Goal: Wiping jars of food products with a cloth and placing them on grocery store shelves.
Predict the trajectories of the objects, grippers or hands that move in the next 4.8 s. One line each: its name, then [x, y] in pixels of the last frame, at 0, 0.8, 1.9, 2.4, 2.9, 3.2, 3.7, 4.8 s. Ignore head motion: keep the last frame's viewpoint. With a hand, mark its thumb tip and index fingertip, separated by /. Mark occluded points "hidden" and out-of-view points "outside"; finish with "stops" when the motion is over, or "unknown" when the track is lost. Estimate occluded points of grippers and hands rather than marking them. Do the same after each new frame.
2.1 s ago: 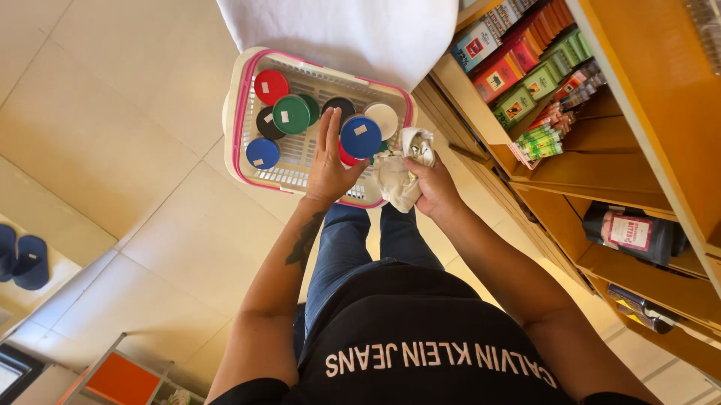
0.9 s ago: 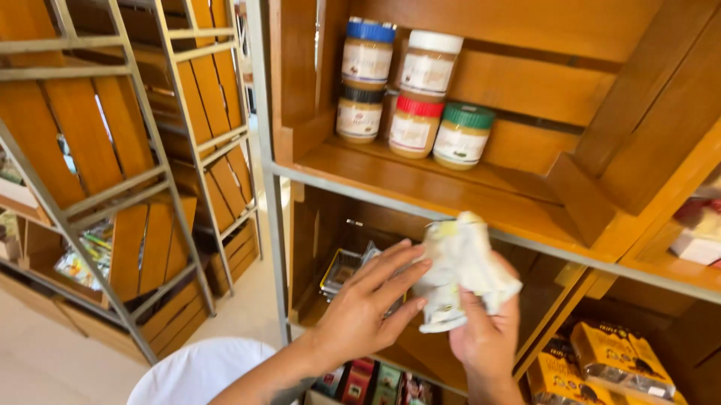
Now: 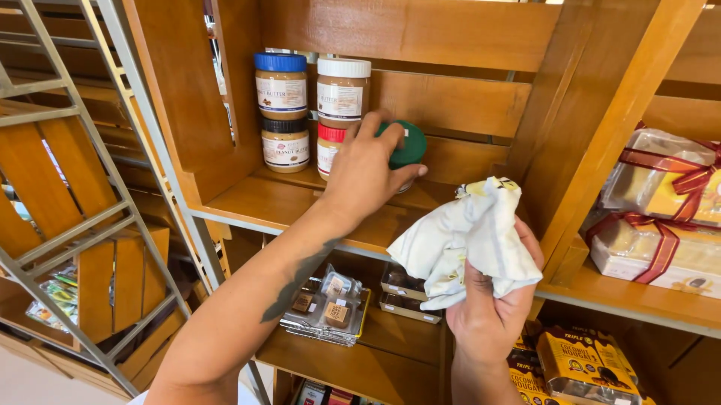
white cleaning cloth: [464, 242] [377, 321] outside [267, 395] outside [273, 396] outside outside
green-lidded peanut butter jar: [402, 152] [293, 290] outside outside outside outside outside outside
left hand: [417, 171]/[397, 147] [340, 317]/[247, 218] outside outside outside/[181, 388] outside/[192, 393] outside/[187, 391] outside
right hand: [469, 260]/[509, 222] [345, 316]/[362, 260] outside [294, 402]/[254, 375] outside outside/[268, 377] outside/[247, 404] outside

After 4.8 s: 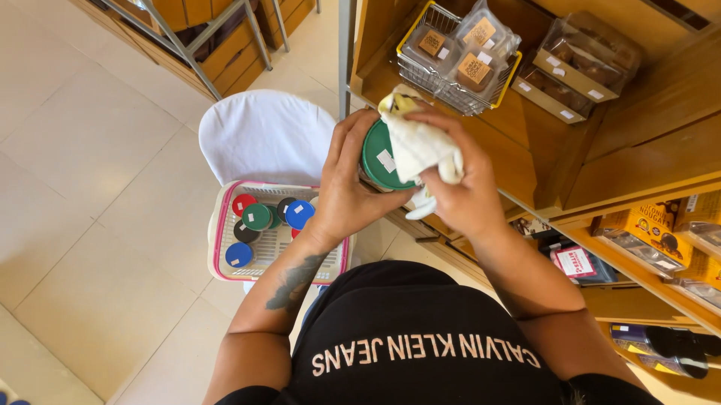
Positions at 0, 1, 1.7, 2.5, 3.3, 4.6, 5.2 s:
white cleaning cloth: [419, 146] [413, 203] [394, 256] [393, 252] [338, 286] [334, 278] [401, 199]
green-lidded peanut butter jar: [388, 155] [381, 222] [365, 256] [372, 257] [303, 270] [295, 255] [295, 255]
left hand: [419, 182]/[377, 115] [406, 242]/[362, 198] [377, 271]/[353, 239] [381, 272]/[362, 247] [320, 279]/[289, 265] [331, 287]/[317, 267] [389, 211]/[387, 172]
right hand: [413, 163]/[410, 118] [399, 212]/[395, 210] [385, 248]/[385, 245] [383, 257]/[388, 243] [329, 281]/[331, 269] [331, 284]/[328, 269] [403, 212]/[401, 183]

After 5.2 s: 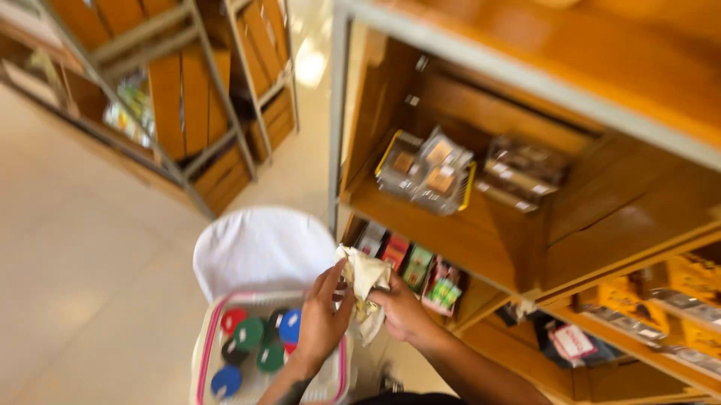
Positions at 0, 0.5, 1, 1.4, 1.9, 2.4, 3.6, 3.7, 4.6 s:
white cleaning cloth: [365, 283] [593, 136] outside outside outside [492, 177] [387, 300] [420, 257] [385, 289]
white-lidded peanut butter jar: hidden outside outside outside outside [410, 215] [318, 264] [313, 263] [340, 267]
left hand: [351, 296]/[345, 261] [555, 165]/[596, 101] outside outside outside [434, 258]/[404, 188] [353, 308]/[302, 245] [358, 306]/[296, 240] [391, 299]/[305, 239]
right hand: [367, 296]/[364, 268] [600, 159]/[651, 114] outside outside outside [495, 198]/[511, 164] [410, 297]/[381, 278] [426, 265]/[422, 237] [380, 262]/[364, 266]

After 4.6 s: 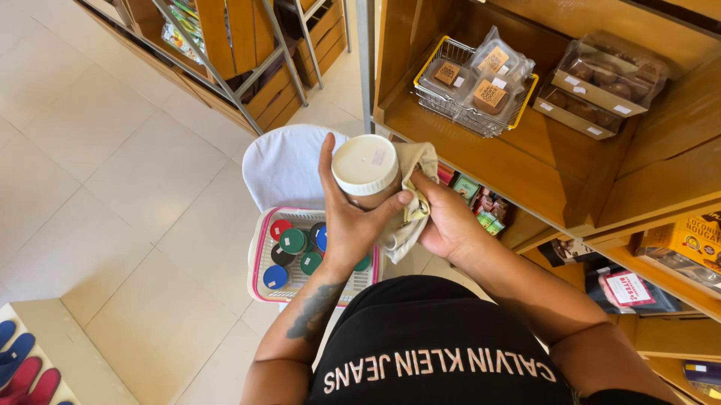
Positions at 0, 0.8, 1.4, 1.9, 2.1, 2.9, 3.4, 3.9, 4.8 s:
white cleaning cloth: [412, 194] [442, 195] [430, 213] [429, 219] stops
white-lidded peanut butter jar: [367, 172] [399, 189] [404, 217] [399, 209] stops
left hand: [414, 197]/[327, 136] [427, 227]/[365, 150] [432, 246]/[392, 176] [425, 239]/[376, 169] [428, 243]/[376, 170] [413, 243]/[355, 163] [428, 238]/[366, 163] [428, 238]/[377, 170] [427, 237]/[374, 171]
right hand: [407, 165]/[392, 171] [437, 170]/[418, 176] [425, 184]/[408, 193] [424, 183]/[404, 189] [421, 183]/[402, 190] [422, 183]/[407, 190] [423, 183]/[408, 192] stops

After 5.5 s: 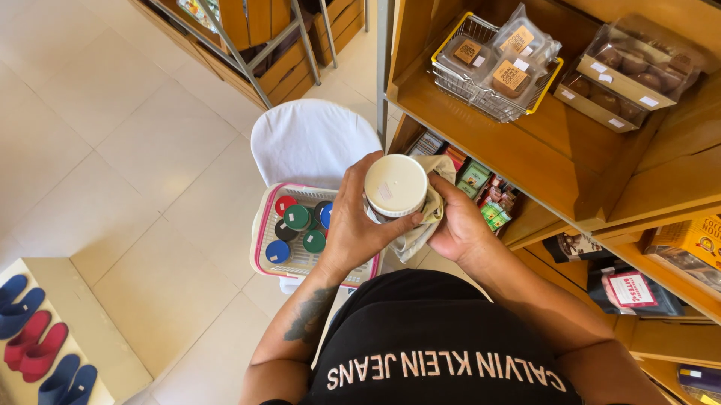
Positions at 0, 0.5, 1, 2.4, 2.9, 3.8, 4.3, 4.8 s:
white cleaning cloth: [430, 206] [412, 212] [380, 244] [362, 265] [367, 260] outside hidden hidden
white-lidded peanut butter jar: [395, 189] [363, 199] [321, 231] [334, 240] [318, 242] stops
left hand: [423, 220]/[379, 151] [391, 223]/[344, 169] [344, 244]/[303, 212] [351, 251]/[317, 236] [336, 252]/[310, 233] outside outside unknown
right hand: [425, 170]/[411, 176] [418, 193]/[411, 196] [381, 220]/[373, 223] [354, 264]/[356, 257] [359, 255]/[361, 250] outside unknown

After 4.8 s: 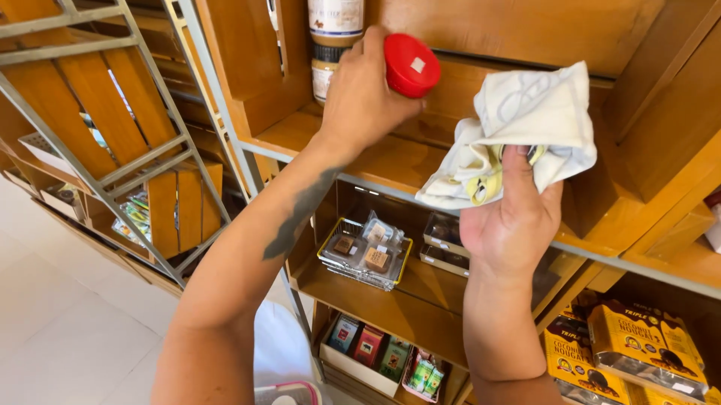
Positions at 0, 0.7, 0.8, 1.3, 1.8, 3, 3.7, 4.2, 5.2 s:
white cleaning cloth: [516, 135] [269, 325] [246, 351] [275, 362] [286, 380] [328, 377] [316, 391] outside outside
red-lidded peanut butter jar: [408, 68] [230, 348] [221, 325] [211, 356] [221, 357] [260, 393] [251, 376] [263, 389] [253, 400]
left hand: [416, 99]/[386, 43] [289, 347]/[229, 301] [275, 344]/[225, 307] [257, 361]/[198, 323] [265, 369]/[213, 325] outside/[262, 332] [294, 396]/[249, 337] outside/[248, 348] outside/[251, 351]
right hand: [516, 150]/[538, 107] [274, 334]/[250, 307] [253, 374]/[223, 346] [290, 371]/[256, 352] [317, 382]/[266, 371] [327, 335]/[313, 346] [322, 354]/[310, 360] [316, 346]/[305, 356] [293, 367]/[286, 372]

